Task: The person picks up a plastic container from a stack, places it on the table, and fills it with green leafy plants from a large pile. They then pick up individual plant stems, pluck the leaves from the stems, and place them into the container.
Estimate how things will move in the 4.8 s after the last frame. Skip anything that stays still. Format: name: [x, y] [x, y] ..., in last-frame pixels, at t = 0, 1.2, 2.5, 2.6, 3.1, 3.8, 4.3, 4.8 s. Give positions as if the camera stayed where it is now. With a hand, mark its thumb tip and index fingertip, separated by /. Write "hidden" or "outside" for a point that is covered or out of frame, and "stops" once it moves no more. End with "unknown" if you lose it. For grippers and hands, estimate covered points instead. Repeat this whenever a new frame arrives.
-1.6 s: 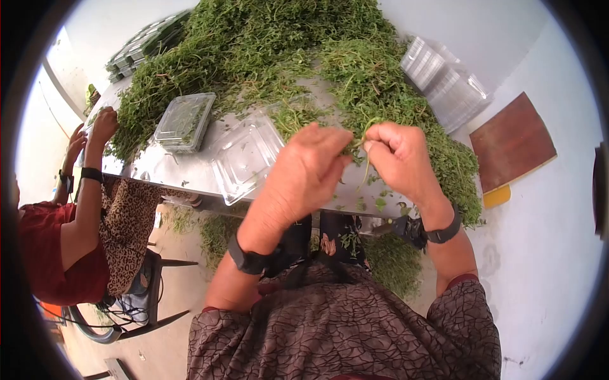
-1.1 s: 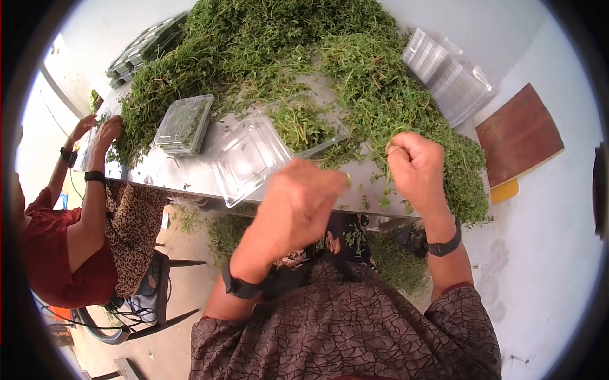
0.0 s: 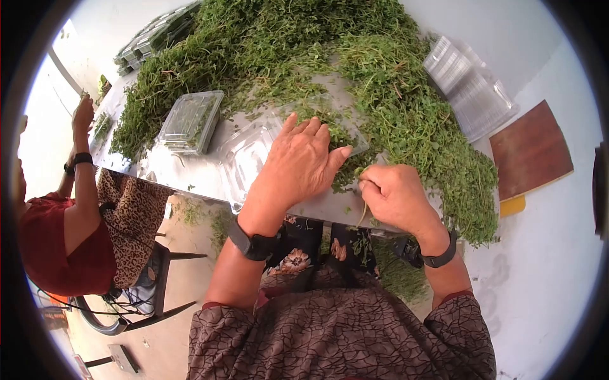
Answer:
left hand: [343, 150]/[319, 136] [346, 156]/[323, 136] [342, 157]/[324, 139] [343, 157]/[323, 141] [341, 158]/[322, 117] [336, 164]/[336, 127] [314, 159]/[319, 125] [327, 195]/[344, 175]
right hand: [364, 185]/[368, 187] [336, 115]/[331, 114] [323, 101]/[327, 101] [321, 92]/[323, 92] [374, 138]/[372, 138] [341, 151]/[336, 122] [385, 140]/[370, 123] [431, 149]/[419, 138]

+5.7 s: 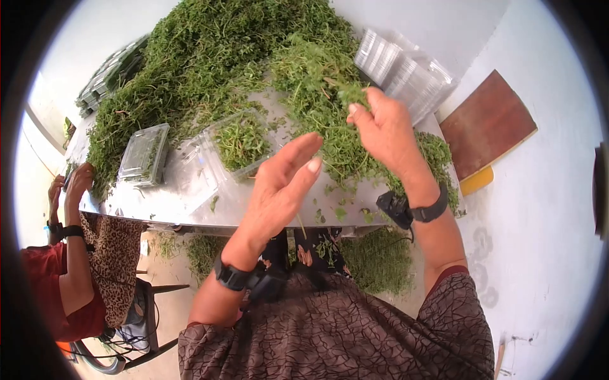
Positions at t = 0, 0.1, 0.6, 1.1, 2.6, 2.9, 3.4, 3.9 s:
bunch of leafy green stems: [341, 87] [324, 102] [279, 140] [282, 157] [313, 163] [314, 169] [320, 175] [325, 178]
left hand: [319, 161]/[313, 137] [322, 143]/[311, 122] [261, 130]/[278, 114] [266, 152]/[283, 134] [290, 153]/[310, 134] [300, 160]/[321, 139] [311, 166]/[328, 148] [322, 176]/[343, 161]
right hand: [350, 106]/[357, 110] [338, 119]/[346, 119] [330, 158]/[325, 132] [332, 179]/[335, 143] [374, 177]/[369, 176] [354, 184]/[350, 186] [355, 182]/[359, 168] [345, 187]/[345, 182]

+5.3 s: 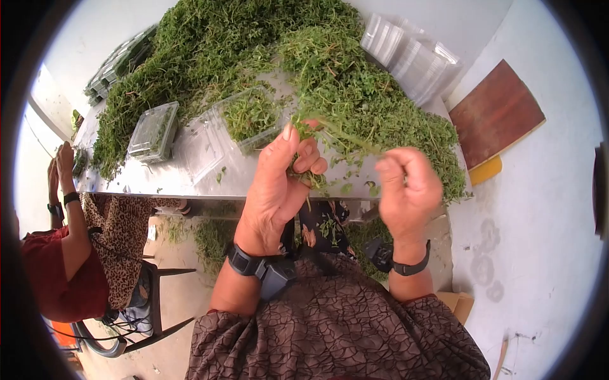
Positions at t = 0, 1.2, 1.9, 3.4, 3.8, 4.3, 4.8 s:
bunch of leafy green stems: [307, 150] [278, 153] [307, 149] [261, 149] [310, 143] [291, 148] [280, 159]
left hand: [288, 124]/[318, 120] [266, 129]/[282, 136] [303, 138]/[320, 132] [239, 121]/[257, 123] [310, 143]/[327, 148] [291, 131]/[308, 135] [261, 133]/[280, 130]
right hand: [381, 157]/[387, 159] [313, 163]/[306, 148] [345, 129]/[333, 121] [337, 162]/[333, 160] [351, 153]/[342, 147] [346, 156]/[340, 141] [308, 187]/[312, 179]

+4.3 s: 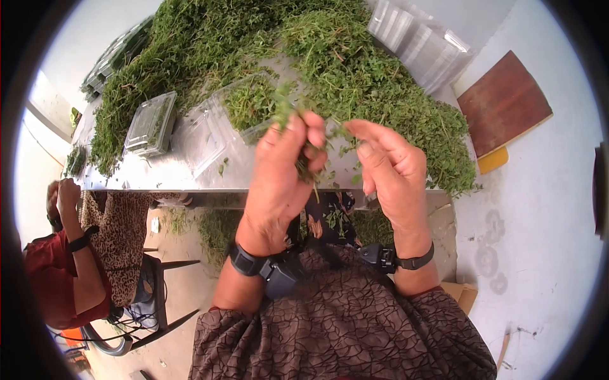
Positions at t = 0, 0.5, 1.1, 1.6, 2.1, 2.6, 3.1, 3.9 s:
bunch of leafy green stems: [299, 138] [287, 150] [291, 152] [304, 150] [302, 158] [276, 153] [227, 159] [227, 64]
left hand: [299, 119]/[317, 124] [265, 122]/[287, 118] [267, 129]/[287, 123] [283, 130]/[302, 126] [284, 131]/[289, 137] [246, 126]/[258, 131] [203, 126]/[214, 125] [227, 74]/[236, 68]
right hand: [359, 146]/[352, 130] [318, 179]/[321, 171] [330, 176]/[334, 156] [335, 182]/[331, 159] [337, 177]/[339, 179] [349, 161]/[337, 156] [363, 162]/[356, 157] [343, 171]/[339, 167]

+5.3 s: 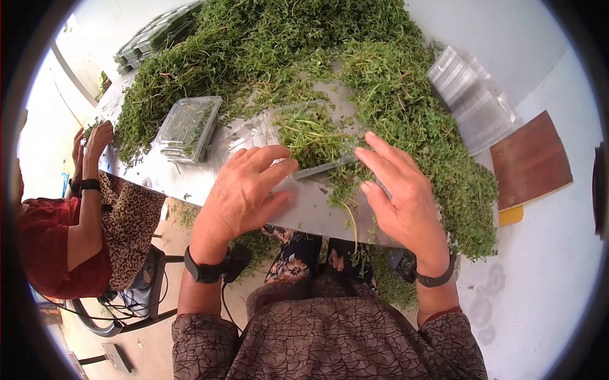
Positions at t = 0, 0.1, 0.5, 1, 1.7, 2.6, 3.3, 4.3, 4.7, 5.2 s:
open clear plastic clamshell container: [283, 152] [281, 153] [284, 170] [290, 177] [287, 174] [289, 172] [293, 173] [288, 176] [296, 168] [299, 173]
left hand: [281, 192]/[293, 162] [282, 193]/[293, 165] [323, 219]/[327, 188] [282, 215]/[288, 192] [258, 184]/[268, 162] [274, 152]/[272, 147] [304, 178]/[299, 153] [319, 177]/[316, 149] [325, 181]/[321, 158] [331, 185]/[317, 149]
right hand: [369, 185]/[365, 153] [361, 177]/[357, 145] [349, 175]/[345, 148] [345, 177]/[338, 155] [318, 184]/[316, 165] [317, 187]/[319, 172] [334, 156]/[334, 134] [330, 149]/[327, 129] [315, 156]/[319, 146] [411, 139]/[401, 115]

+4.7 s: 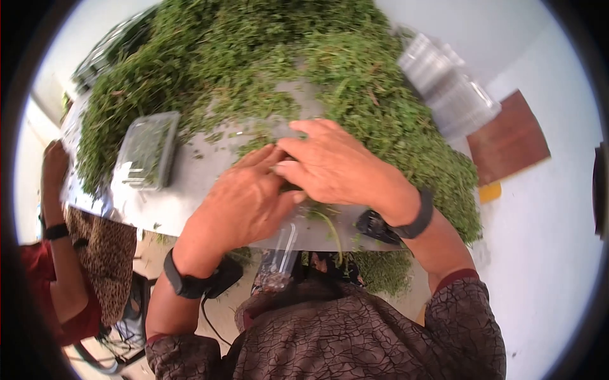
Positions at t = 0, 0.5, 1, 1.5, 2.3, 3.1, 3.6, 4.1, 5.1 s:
open clear plastic clamshell container: [266, 185] [271, 191] [269, 202] stops
small green leafy sprig: hidden hidden hidden hidden [397, 167] [379, 271] [356, 279] [349, 293] [297, 272]
left hand: [300, 196]/[292, 170] [307, 199]/[287, 160] [299, 199]/[278, 162] [301, 201]/[279, 161] [305, 219]/[347, 170] [369, 282]/[377, 278] [352, 279]/[365, 267] [344, 289]/[351, 287] [309, 274]/[326, 267]
right hand: [285, 168]/[289, 155] [388, 137]/[375, 112] [397, 140]/[386, 134] [397, 147]/[393, 136] [407, 171]/[405, 169] [403, 247]/[390, 247] [362, 277]/[352, 269] [356, 283]/[361, 282] [370, 168]/[370, 141]

